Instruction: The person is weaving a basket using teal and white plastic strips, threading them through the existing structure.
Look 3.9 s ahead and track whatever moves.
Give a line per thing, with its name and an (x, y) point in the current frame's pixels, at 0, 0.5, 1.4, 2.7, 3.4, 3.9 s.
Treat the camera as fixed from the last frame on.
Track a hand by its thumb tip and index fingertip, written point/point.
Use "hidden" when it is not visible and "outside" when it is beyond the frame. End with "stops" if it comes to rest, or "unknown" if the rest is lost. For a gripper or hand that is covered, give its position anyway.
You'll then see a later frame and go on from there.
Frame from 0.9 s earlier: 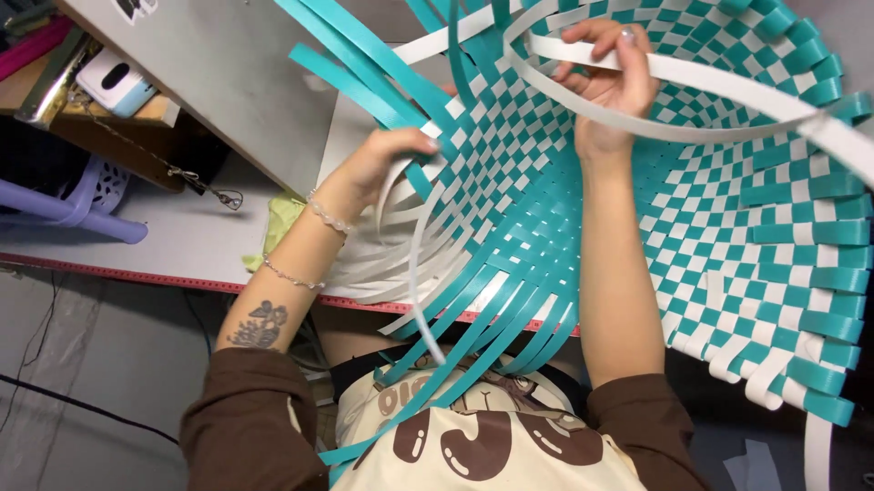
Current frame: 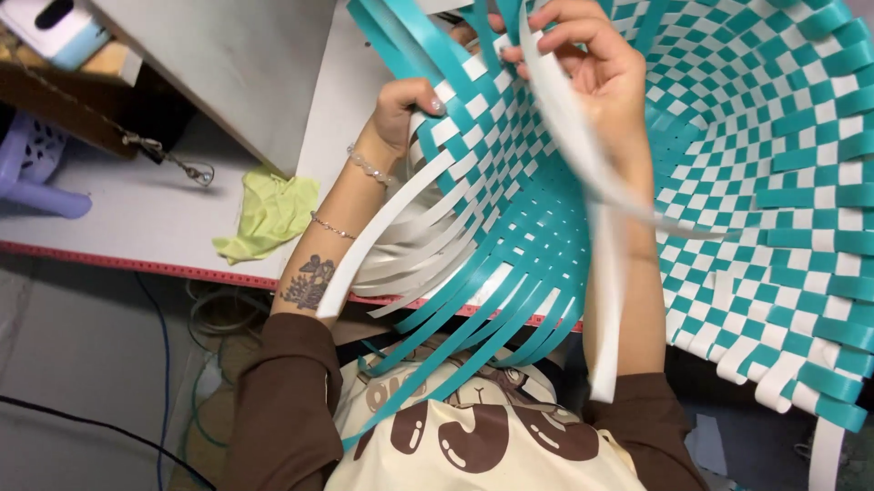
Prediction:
long white plastic strip: (560, 109) (507, 133) outside (676, 23) outside outside
left hand: (434, 107)/(425, 113) (449, 129)/(433, 140) (446, 142)/(437, 146) (439, 115)/(448, 82) (446, 97)/(451, 90) (453, 106)/(461, 113)
right hand: (518, 71)/(535, 46) (518, 45)/(522, 49) outside (523, 37)/(533, 0) (518, 18)/(525, 1) (521, 3)/(543, 7)

